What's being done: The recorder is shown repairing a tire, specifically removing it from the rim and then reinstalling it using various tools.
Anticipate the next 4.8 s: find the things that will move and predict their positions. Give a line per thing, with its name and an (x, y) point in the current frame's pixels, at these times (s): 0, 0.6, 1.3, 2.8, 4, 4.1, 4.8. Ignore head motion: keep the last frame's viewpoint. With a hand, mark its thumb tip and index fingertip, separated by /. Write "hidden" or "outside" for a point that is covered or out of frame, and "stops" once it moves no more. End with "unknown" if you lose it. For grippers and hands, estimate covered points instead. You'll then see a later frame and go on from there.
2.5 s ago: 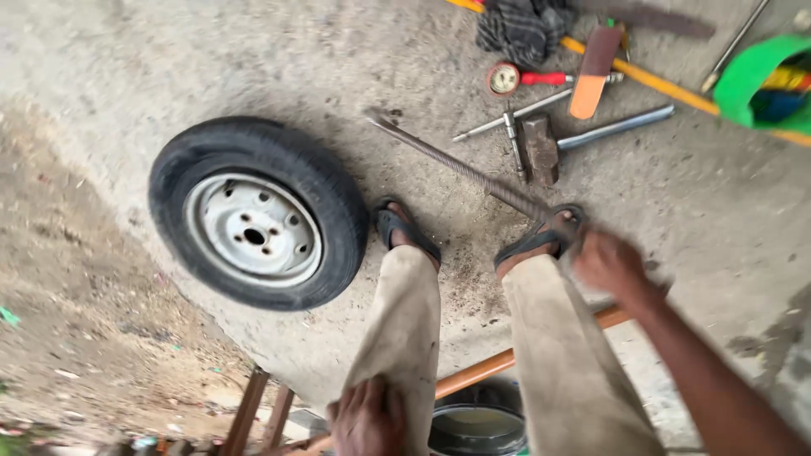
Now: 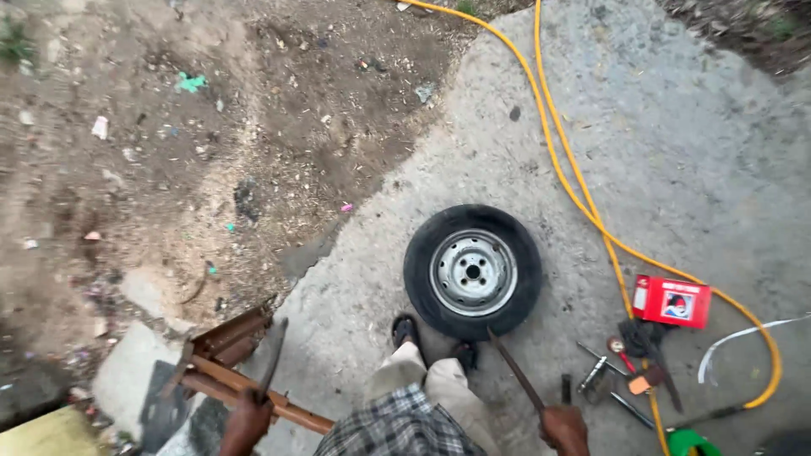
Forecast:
long ribbed rebar tire lever: (527, 388) (523, 363) (531, 381) (563, 355) (548, 327) (550, 316) (551, 249)
short flat metal tire lever: (269, 374) (304, 349) (339, 266) (365, 245) (529, 167) (542, 204) (564, 272)
left hand: (275, 398)/(266, 398) (296, 370)/(289, 369) (330, 294)/(323, 290) (355, 267)/(346, 260) (511, 187)/(504, 186) (532, 219)/(528, 218) (543, 282)/(540, 283)
right hand: (550, 411)/(545, 423) (540, 385)/(535, 399) (548, 413)/(548, 407) (561, 379)/(563, 381) (532, 361)/(528, 358) (533, 345)/(527, 344) (556, 282)/(547, 270)

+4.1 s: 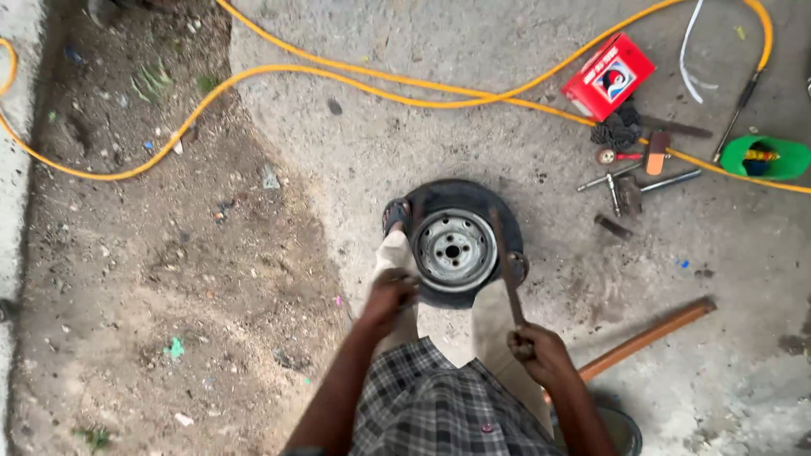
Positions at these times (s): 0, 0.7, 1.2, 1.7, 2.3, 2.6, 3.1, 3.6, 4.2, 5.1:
long ribbed rebar tire lever: (511, 285) (455, 255) (433, 243) (447, 234) (436, 195) (428, 168) (427, 151) (434, 198) (436, 243) (437, 243)
short flat metal tire lever: (407, 253) (481, 262) (514, 275) (557, 338) (521, 289) (502, 279) (509, 291) (501, 272) (480, 223) (479, 228)
left hand: (411, 281)/(411, 272) (472, 297)/(474, 291) (435, 273)/(434, 258) (441, 259)/(439, 244) (436, 200)/(430, 195) (429, 167)/(422, 164) (432, 146)/(428, 142) (435, 205)/(434, 204) (444, 304)/(440, 299) (447, 301)/(442, 296)
right hand: (520, 325)/(515, 330) (482, 280)/(468, 276) (506, 300)/(505, 298) (555, 369)/(556, 368) (521, 315)/(525, 301) (508, 317)/(514, 305) (513, 317)/(517, 308) (501, 300)/(507, 289) (487, 235)/(486, 233) (478, 239)/(481, 243)

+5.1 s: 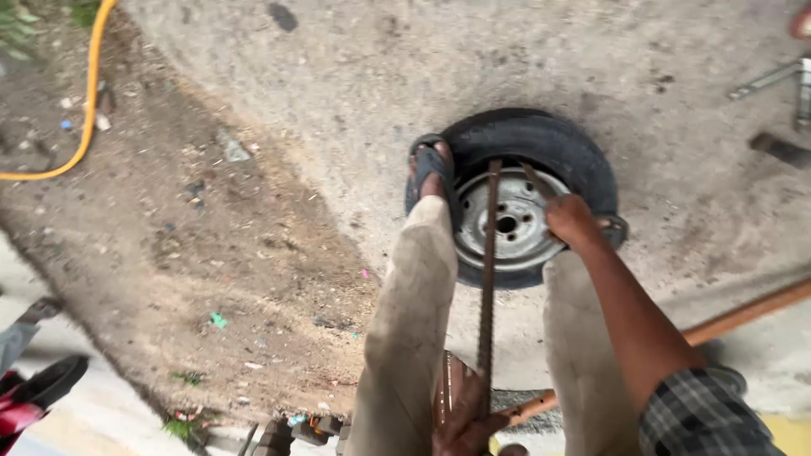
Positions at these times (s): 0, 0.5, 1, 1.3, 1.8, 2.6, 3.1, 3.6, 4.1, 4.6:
long ribbed rebar tire lever: (488, 298) (492, 325) (484, 319) (458, 304) (437, 300) (458, 284) (462, 299) (469, 300) (435, 239) (385, 214)
short flat metal tire lever: (545, 190) (544, 198) (538, 210) (525, 206) (516, 213) (509, 204) (505, 227) (504, 228) (498, 216) (494, 216)
left hand: (520, 442)/(507, 416) (498, 421)/(477, 376) (485, 437)/(468, 404) (441, 418)/(430, 384) (409, 392)/(399, 367) (428, 385)/(414, 375) (444, 403)/(437, 405) (454, 409)/(452, 409) (372, 310)/(374, 310) (317, 251)/(319, 253)
right hand: (546, 210)/(550, 214) (536, 218)/(557, 196) (536, 234)/(556, 209) (521, 234)/(538, 229) (508, 232)/(520, 224) (491, 239)/(501, 243) (502, 260)/(511, 242) (505, 268)/(507, 242) (499, 263)/(500, 237) (499, 261)/(504, 235)

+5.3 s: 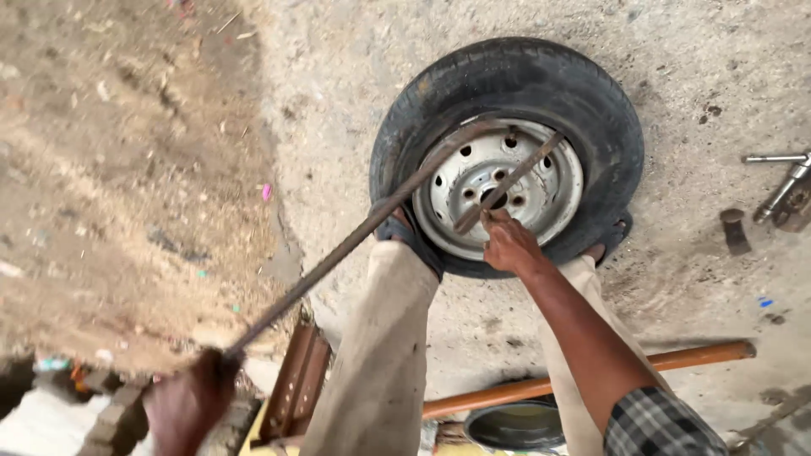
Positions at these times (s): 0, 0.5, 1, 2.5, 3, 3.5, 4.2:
long ribbed rebar tire lever: (348, 243) hidden hidden (777, 289) (719, 298) (618, 293) (441, 286)
short flat metal tire lever: (509, 182) (494, 167) (508, 180) stops
right hand: (489, 245)/(484, 210) (499, 226)/(470, 196) (592, 308)/(565, 275) outside outside unknown

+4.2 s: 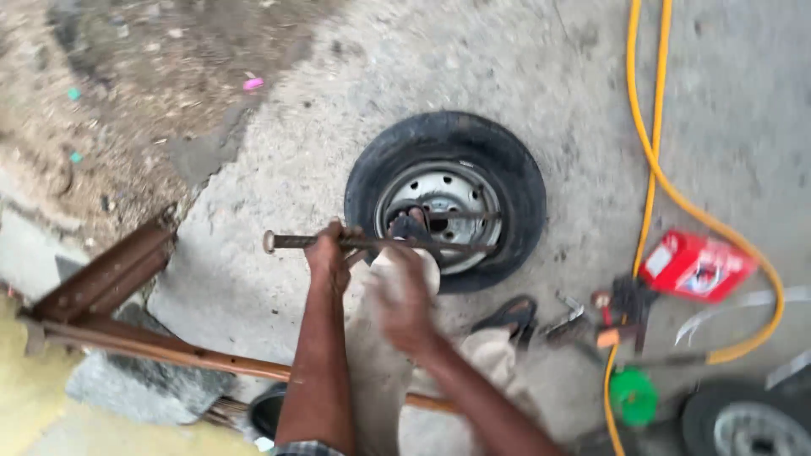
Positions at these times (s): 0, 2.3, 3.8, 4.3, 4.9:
black tire on silver steel rim: (444, 208) (473, 179) (444, 212) stops
long ribbed rebar tire lever: (378, 243) (430, 291) (498, 389) (467, 377) (483, 410)
left hand: (330, 215)/(337, 222) (367, 333)/(355, 329) (505, 341)/(477, 320) (472, 317)/(465, 309) (440, 374)/(448, 340)

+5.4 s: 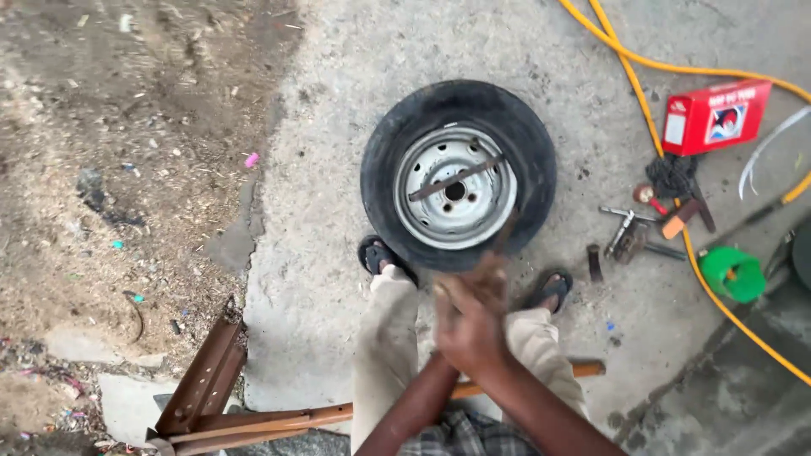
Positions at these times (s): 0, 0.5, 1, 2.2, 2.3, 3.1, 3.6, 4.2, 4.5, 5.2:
black tire on silver steel rim: (456, 181) (456, 181) (456, 181) (448, 169) (448, 164) (461, 175) (466, 174) (472, 180) stops
long ribbed rebar tire lever: (488, 269) (455, 248) (418, 209) (394, 227) (393, 222) (432, 269) (465, 273) (442, 258) (506, 304) (575, 339)
left hand: (488, 337)/(492, 317) (461, 246)/(461, 247) (403, 192)/(414, 201) (338, 225)/(315, 245) (333, 228)/(292, 248) (383, 309)/(373, 302) (427, 335)/(417, 333) (399, 331)/(388, 336) (512, 398)/(513, 395) (563, 304)/(543, 305)
right hand: (438, 286)/(436, 270) (393, 258)/(394, 246) (322, 207)/(326, 195) (445, 312)/(448, 298) (476, 326)/(480, 313) (577, 349)/(578, 343) (570, 357)/(571, 350) (580, 355)/(579, 348) (563, 384)/(549, 376) (630, 434)/(626, 401)

